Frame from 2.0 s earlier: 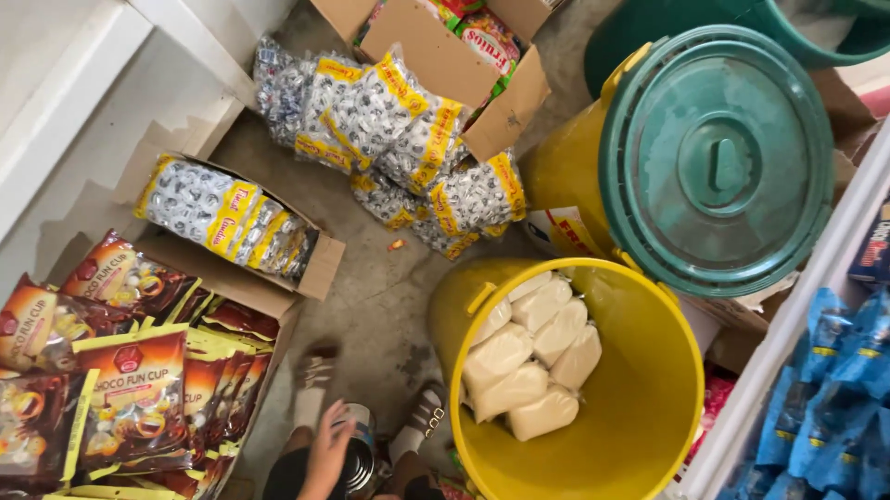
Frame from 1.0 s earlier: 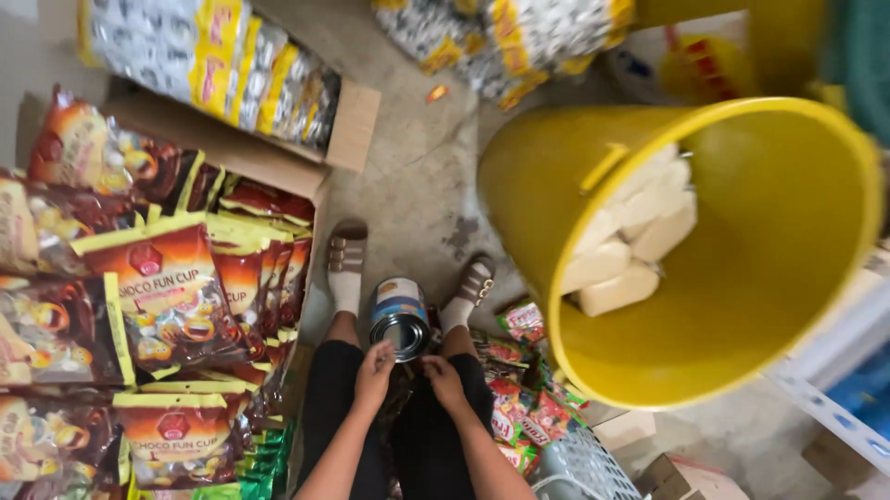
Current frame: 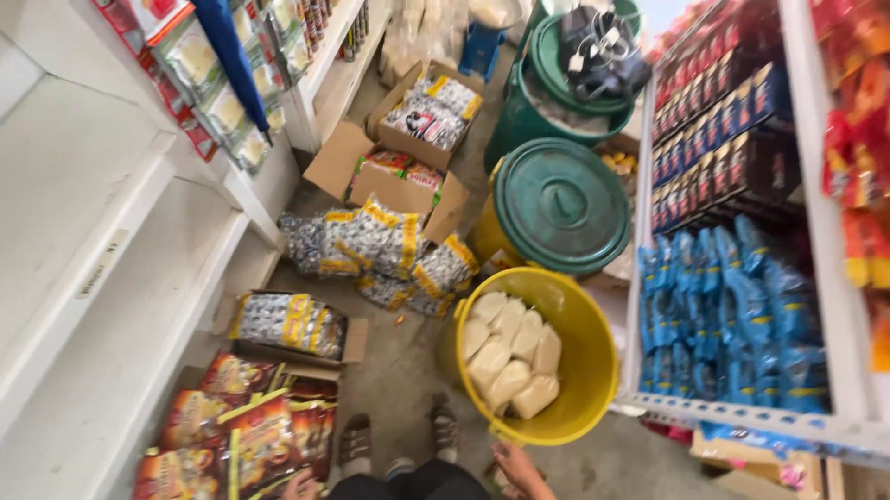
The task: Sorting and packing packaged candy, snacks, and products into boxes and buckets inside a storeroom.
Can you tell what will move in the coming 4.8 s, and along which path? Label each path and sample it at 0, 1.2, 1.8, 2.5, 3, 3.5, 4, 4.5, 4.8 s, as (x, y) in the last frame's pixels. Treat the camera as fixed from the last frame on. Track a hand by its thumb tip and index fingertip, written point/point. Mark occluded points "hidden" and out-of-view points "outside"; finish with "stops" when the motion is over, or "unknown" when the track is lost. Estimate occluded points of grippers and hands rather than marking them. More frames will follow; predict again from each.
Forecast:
left hand: (322, 472)/(312, 452) (388, 467)/(373, 453) (386, 491)/(374, 484) (342, 456)/(335, 444) (295, 462)/(290, 451) (303, 422)/(295, 416) (337, 456)/(327, 450) (355, 398)/(345, 390) (345, 389)/(336, 386)
right hand: (495, 454)/(494, 447) (599, 436)/(595, 435) (629, 443)/(621, 439) (561, 496)/(560, 493) (519, 445)/(520, 439) (526, 470)/(525, 469) (544, 378)/(539, 375) (566, 415)/(562, 414) (543, 386)/(538, 383)

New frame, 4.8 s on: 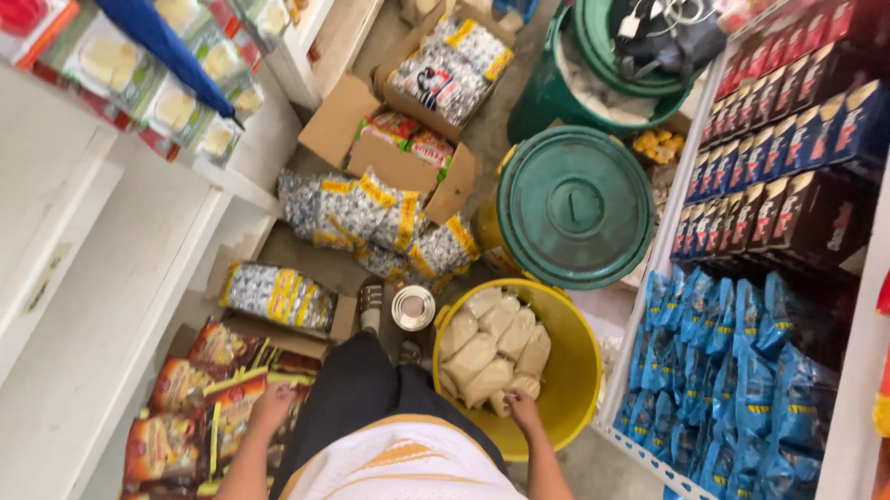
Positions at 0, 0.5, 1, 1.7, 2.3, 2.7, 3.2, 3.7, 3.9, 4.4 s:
silver candy bag with yellow ends: (357, 208) (357, 208) (357, 208) (357, 208) (357, 208) (371, 201) (369, 216) (342, 232) (354, 234) (354, 234)
left hand: (297, 385)/(290, 377) (298, 271)/(295, 260) (254, 293)/(251, 290) (281, 284)/(281, 279) (355, 193)/(339, 177) (386, 190)/(378, 167) (362, 219)/(353, 199) (328, 216)/(325, 208) (336, 180)/(328, 170) (351, 166)/(346, 164)
right hand: (505, 392)/(502, 386) (435, 237)/(452, 212) (407, 163)/(437, 140) (425, 308)/(427, 302) (410, 245)/(411, 244) (401, 212)/(419, 206) (387, 237)/(394, 229) (369, 275)/(368, 273) (409, 239)/(411, 239) (434, 209)/(435, 211)

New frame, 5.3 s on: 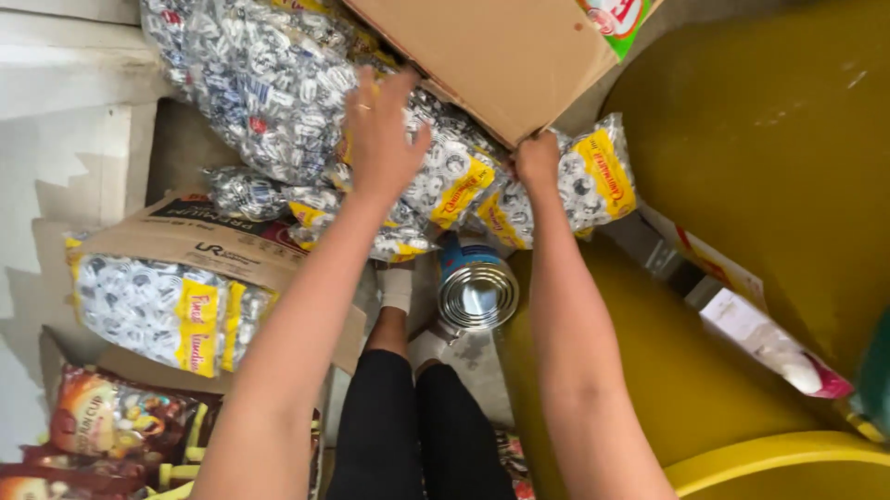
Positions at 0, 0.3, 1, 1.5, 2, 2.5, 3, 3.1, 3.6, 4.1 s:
Flavor Combo cardboard box: (508, 49) (488, 57) (485, 24) (530, 17) (508, 5) (513, 25) (534, 35) (532, 19) (530, 14) outside
silver candy bag with yellow ends: (424, 167) (405, 152) (409, 162) (422, 166) stops
silver candy bag with yellow ends: (563, 183) (563, 183) (563, 183) (583, 178) (679, 165) stops
left hand: (426, 126)/(408, 73) (437, 196)/(434, 109) (443, 204)/(420, 140) (526, 170)/(472, 134) (506, 142)/(485, 124) (472, 169)/(475, 170) (478, 185)/(480, 189) (478, 174)/(479, 169) (480, 190)/(460, 159) unknown
right hand: (523, 136)/(511, 141) (512, 137)/(502, 139) (498, 146)/(497, 156) (620, 215)/(633, 223) (589, 93)/(597, 93) (572, 128)/(589, 120) (572, 123)/(588, 121) (561, 126)/(588, 122) (562, 132)/(565, 116) (611, 145)/(590, 124)

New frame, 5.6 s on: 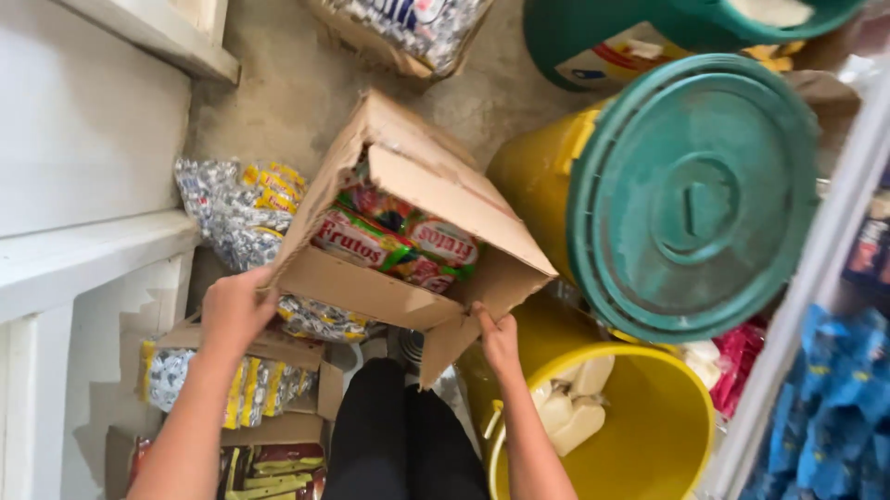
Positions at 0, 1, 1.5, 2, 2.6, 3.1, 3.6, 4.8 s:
Flavor Combo cardboard box: (406, 236) (405, 310) (380, 473) outside outside outside outside outside
left hand: (279, 290)/(279, 275) (221, 395)/(213, 398) outside outside outside outside (507, 453)/(451, 411) outside
right hand: (478, 305)/(472, 310) (461, 410)/(466, 414) (469, 497)/(483, 472) outside outside outside outside outside/(579, 488)

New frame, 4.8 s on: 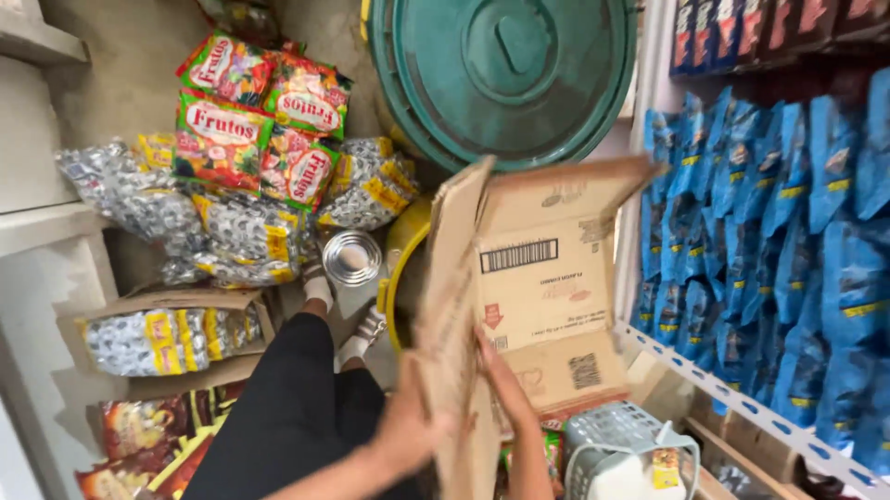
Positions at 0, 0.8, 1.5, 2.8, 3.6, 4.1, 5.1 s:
Flavor Combo cardboard box: (515, 306) (563, 261) (413, 254) (413, 254) (413, 254) (413, 254) hidden
red and green Frutos bag: (222, 139) (222, 139) (222, 139) (117, 252) (156, 256) (156, 256) hidden
red and green Frutos bag: (309, 97) (309, 97) (309, 97) (89, 101) (47, 83) outside hidden
red and green Frutos bag: (227, 69) (227, 69) (227, 69) (59, 173) (84, 186) (84, 186) hidden
left hand: (447, 403)/(429, 349) (502, 300)/(493, 291) (221, 250)/(189, 220) (121, 147)/(82, 142) (137, 145)/(105, 142) (193, 353)/(178, 340) outside
right hand: (484, 352)/(479, 329) (557, 318)/(591, 303) (334, 221)/(336, 196) (114, 117)/(120, 75) (175, 91)/(176, 64) (306, 85)/(333, 21) outside

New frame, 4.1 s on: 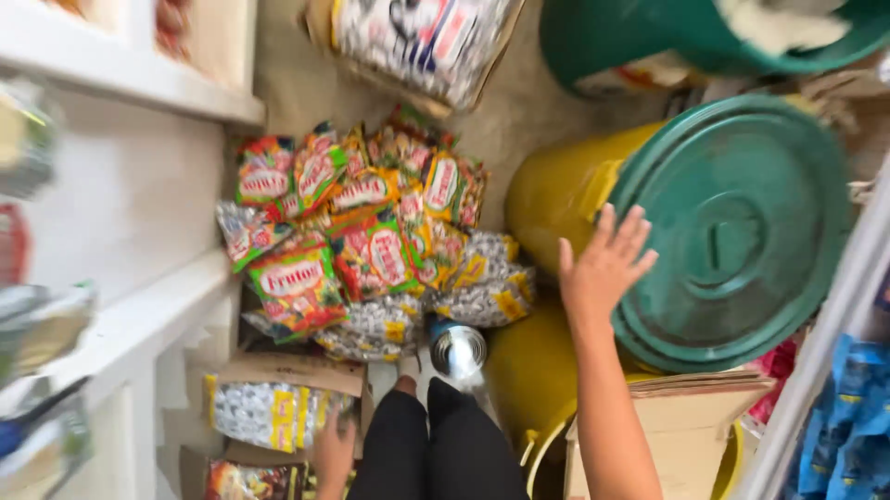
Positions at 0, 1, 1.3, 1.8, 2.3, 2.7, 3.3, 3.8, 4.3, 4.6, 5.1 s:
cardboard box of silver candy bags: (417, 44) (417, 44) (417, 44) (411, 53) (401, 70) (352, 39) (379, 43) (384, 48) (383, 56) (354, 63) (375, 99)
left hand: (353, 414)/(337, 397) outside outside outside outside outside outside outside outside outside outside
right hand: (564, 240)/(620, 206) (662, 126)/(654, 138) outside/(567, 6) (498, 32)/(508, 63) outside/(478, 11) outside outside outside/(482, 5) (480, 4)/(487, 40) outside (525, 61)/(512, 75)

